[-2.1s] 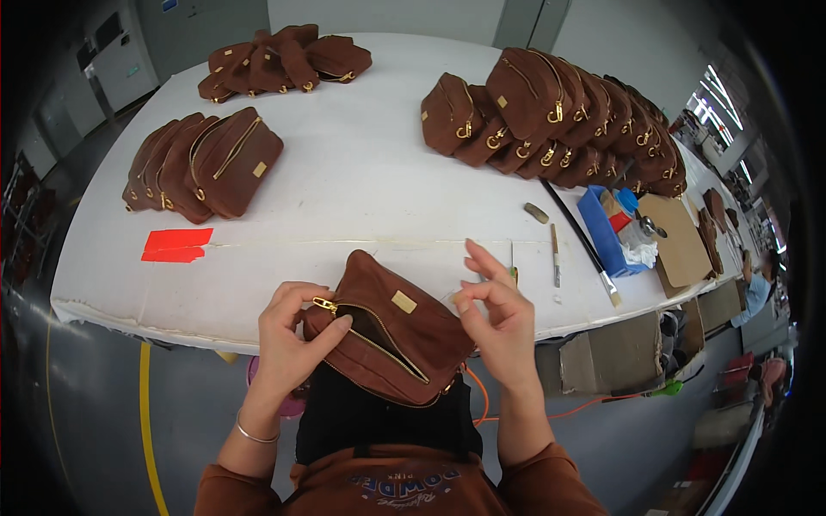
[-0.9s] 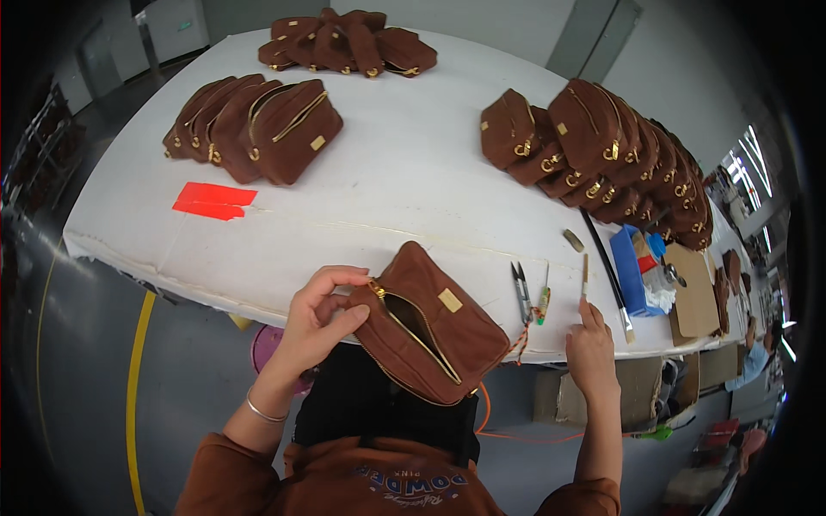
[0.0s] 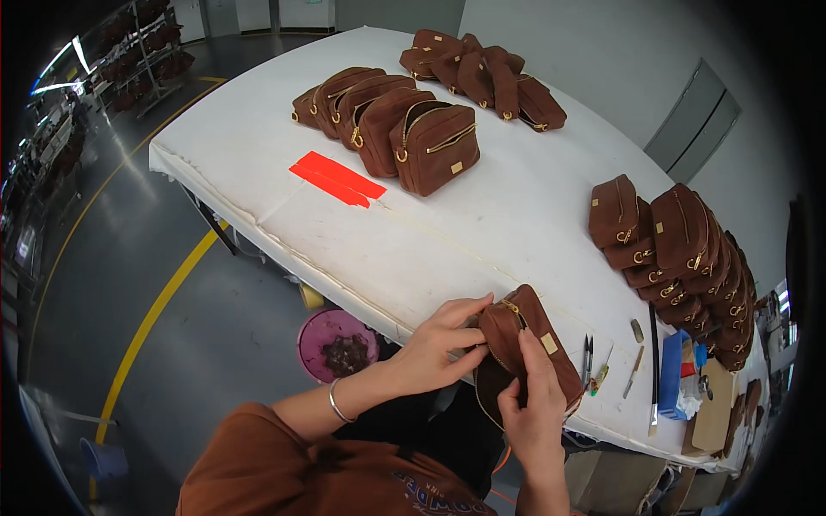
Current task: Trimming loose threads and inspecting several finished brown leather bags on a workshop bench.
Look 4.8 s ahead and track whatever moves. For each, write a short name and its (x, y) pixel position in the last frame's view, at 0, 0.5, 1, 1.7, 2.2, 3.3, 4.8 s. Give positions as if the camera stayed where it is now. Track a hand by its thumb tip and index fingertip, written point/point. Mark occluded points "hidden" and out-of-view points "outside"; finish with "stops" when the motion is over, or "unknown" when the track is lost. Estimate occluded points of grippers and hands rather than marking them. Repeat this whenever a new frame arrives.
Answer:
brown leather zip bag: (527, 351) (549, 353) (552, 346) (552, 337) (554, 332) (526, 324) (546, 314)
left hand: (479, 354)/(485, 345) (501, 341)/(523, 317) (492, 343)/(516, 309) (499, 340)/(518, 302) (500, 342)/(518, 307) (486, 262)/(510, 272) (504, 345)/(533, 326)
right hand: (520, 384)/(527, 334) (491, 399)/(494, 364) (518, 347)/(525, 336) (508, 347)/(514, 327) (529, 363)/(538, 356) (614, 403)/(619, 395) (589, 370)/(596, 353)

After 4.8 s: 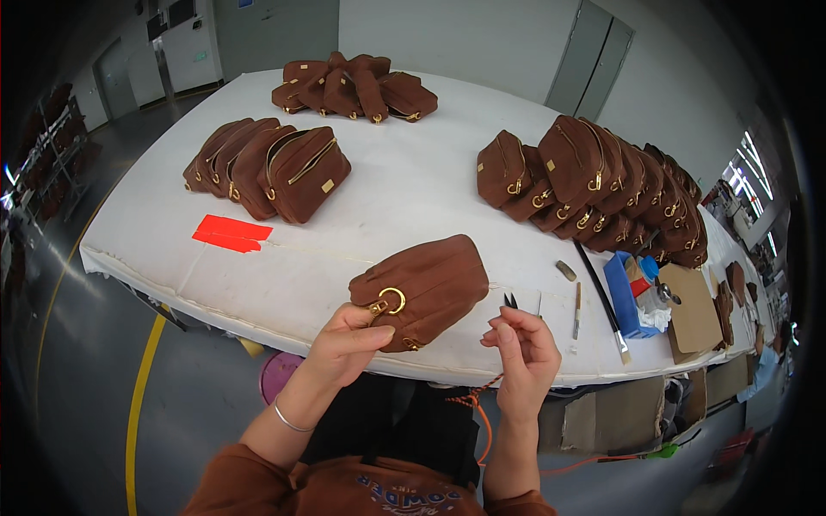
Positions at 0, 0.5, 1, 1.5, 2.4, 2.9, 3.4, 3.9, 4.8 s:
brown leather zip bag: (421, 292) (403, 303) (412, 298) (423, 280) (429, 282) (427, 284) (428, 282) (426, 275) (426, 274)
black thread snips on a cord: (511, 307) (511, 307) (511, 307) (511, 307) (516, 314) (501, 325) (413, 330) (397, 325) (390, 323)
left hand: (387, 333)/(414, 306) (352, 337)/(381, 285) (351, 329)/(375, 298) (395, 332)/(375, 280) (371, 319)/(368, 309) (370, 329)/(366, 324) (370, 318)/(372, 315) (366, 309)/(371, 305) (368, 310)/(371, 308)
right hand: (499, 329)/(501, 311) (456, 317)/(465, 291) (449, 311)/(449, 315) (423, 308)/(421, 312) (516, 316)/(523, 302) (513, 313)/(511, 296) (424, 324)/(414, 301) (391, 332)/(397, 298) (387, 318)/(394, 297)

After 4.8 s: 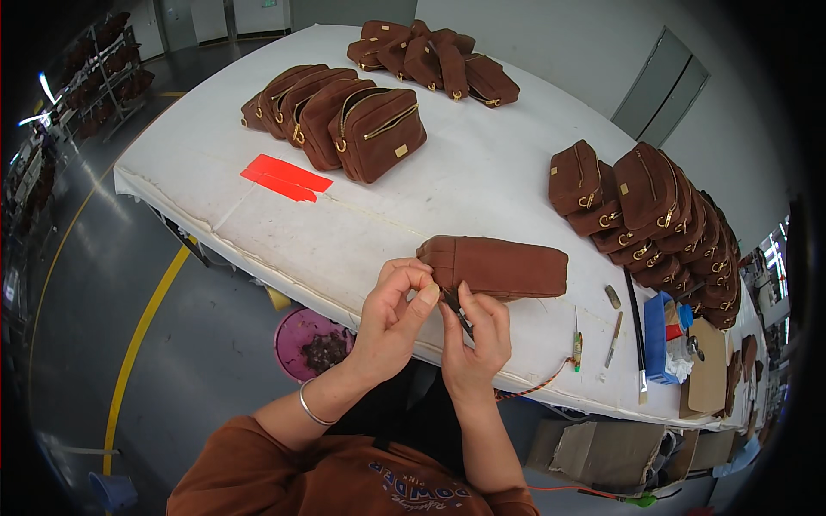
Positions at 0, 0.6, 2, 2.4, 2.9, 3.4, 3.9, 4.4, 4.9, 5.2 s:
brown leather zip bag: (493, 267) (492, 267) (494, 277) (494, 277) (494, 277) (494, 277) (494, 277) (494, 277) (494, 286) (492, 299)
black thread snips on a cord: (458, 313) (454, 308) (554, 337) (558, 342) (556, 356) (553, 358) (569, 356) (584, 355) (579, 353) (571, 364)
left hand: (432, 293)/(435, 291) (431, 290)/(432, 291) (432, 298)/(432, 297) (491, 334)/(491, 325) (506, 328)/(515, 317) (512, 325)/(522, 319) (520, 311)/(524, 308) (372, 264)/(371, 265) (258, 270)/(255, 263) (357, 277)/(357, 263)
right hand: (445, 304)/(461, 284) (444, 301)/(457, 286) (537, 308)/(533, 311) (539, 315)/(533, 319) (529, 332)/(524, 335) (520, 337)/(515, 340) (550, 334)/(532, 332) (567, 336)/(553, 331) (570, 335)/(566, 320) (564, 346)/(558, 330)

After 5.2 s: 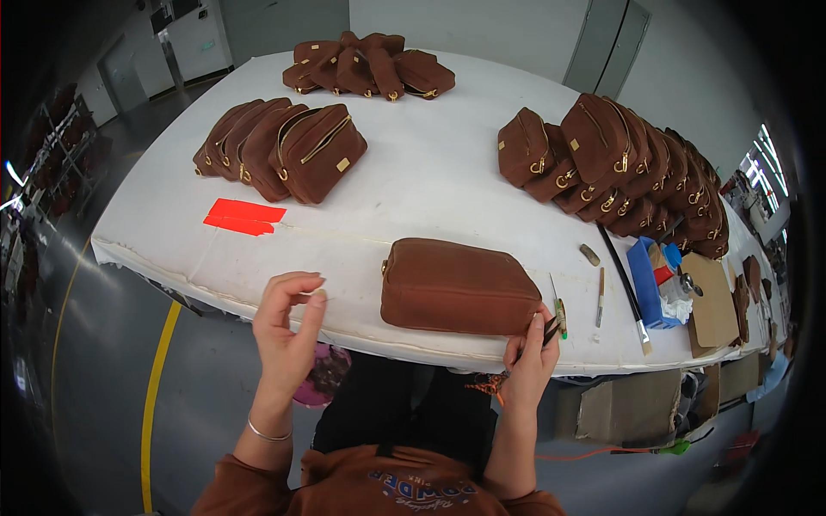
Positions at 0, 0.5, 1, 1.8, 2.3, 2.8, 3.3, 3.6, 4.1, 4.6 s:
brown leather zip bag: (460, 286) (444, 279) (435, 273) (443, 272) stops
black thread snips on a cord: (549, 333) (529, 331) (520, 334) (521, 336) (524, 336) (521, 331) (523, 331) (521, 331) (515, 340) (512, 342)
left hand: (314, 295)/(311, 282) (389, 308)/(387, 298) (394, 310)/(386, 304) (381, 307)/(372, 304) (351, 310)/(348, 314) (278, 398)/(285, 388) (338, 336)/(331, 334) (445, 261)/(441, 253) (461, 244)/(454, 239) (485, 251)/(478, 247)
right hand: (541, 316)/(532, 301) (519, 318)/(511, 308) (508, 320)/(506, 310) (506, 320)/(507, 308) (508, 321)/(512, 304) (506, 317)/(509, 302) (511, 315)/(512, 304) (509, 317)/(511, 307) (505, 322)/(506, 309) (503, 325)/(506, 311)

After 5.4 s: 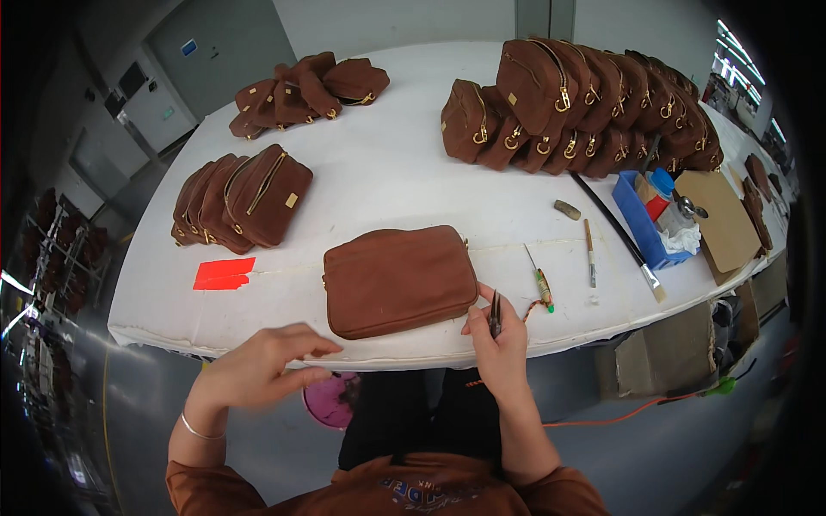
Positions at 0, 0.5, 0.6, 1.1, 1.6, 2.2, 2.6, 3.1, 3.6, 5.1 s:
brown leather zip bag: (399, 280) (399, 280) (399, 280) (399, 280) (352, 289) (326, 309) (309, 301) (318, 301) (311, 299) (332, 293)
black thread snips on a cord: (494, 316) (471, 338) (474, 338) (484, 268) (454, 260) (453, 324) (448, 325) (423, 332) (422, 343) (412, 384)
left hand: (323, 371)/(331, 357) (338, 297)/(334, 295) (336, 304)/(331, 302) (355, 354)/(344, 351) (329, 382)/(318, 381) (392, 362)/(373, 328) (341, 357)/(330, 346) (305, 379)/(297, 398) (374, 357)/(356, 338) (382, 408)/(365, 379)
right hand: (472, 312)/(476, 288) (449, 335)/(450, 313) (450, 336)/(450, 313) (461, 265)/(458, 263) (433, 257)/(436, 271) (426, 315)/(428, 325) (417, 321)/(421, 329) (393, 333)/(401, 331) (392, 334)/(396, 332) (376, 390)/(376, 384)

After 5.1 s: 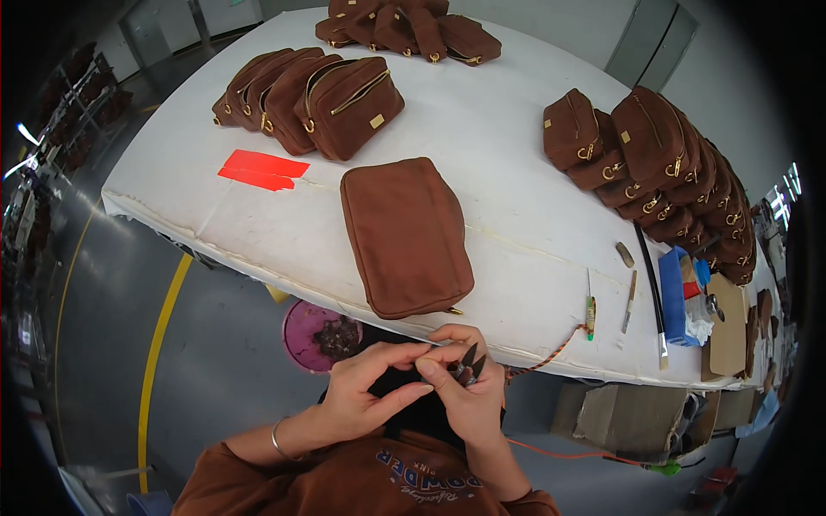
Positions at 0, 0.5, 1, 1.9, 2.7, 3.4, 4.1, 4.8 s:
brown leather zip bag: (407, 237) (407, 237) (407, 237) (418, 247) (436, 328) (446, 339) stops
black thread snips on a cord: (466, 368) (451, 360) (449, 358) outside outside (531, 342) (500, 330) (493, 322)
left hand: (423, 384)/(419, 348) (305, 320)/(301, 307) (328, 247)/(322, 243) (479, 239)/(440, 214) (473, 268)/(470, 286) (467, 267)/(483, 273) (470, 281)/(485, 279) (472, 284)/(485, 281)
right hand: (425, 363)/(425, 356) (411, 363)/(412, 350) (421, 351)/(413, 354) outside outside (567, 325)/(520, 288) (485, 325)/(506, 296) (478, 319)/(492, 292)

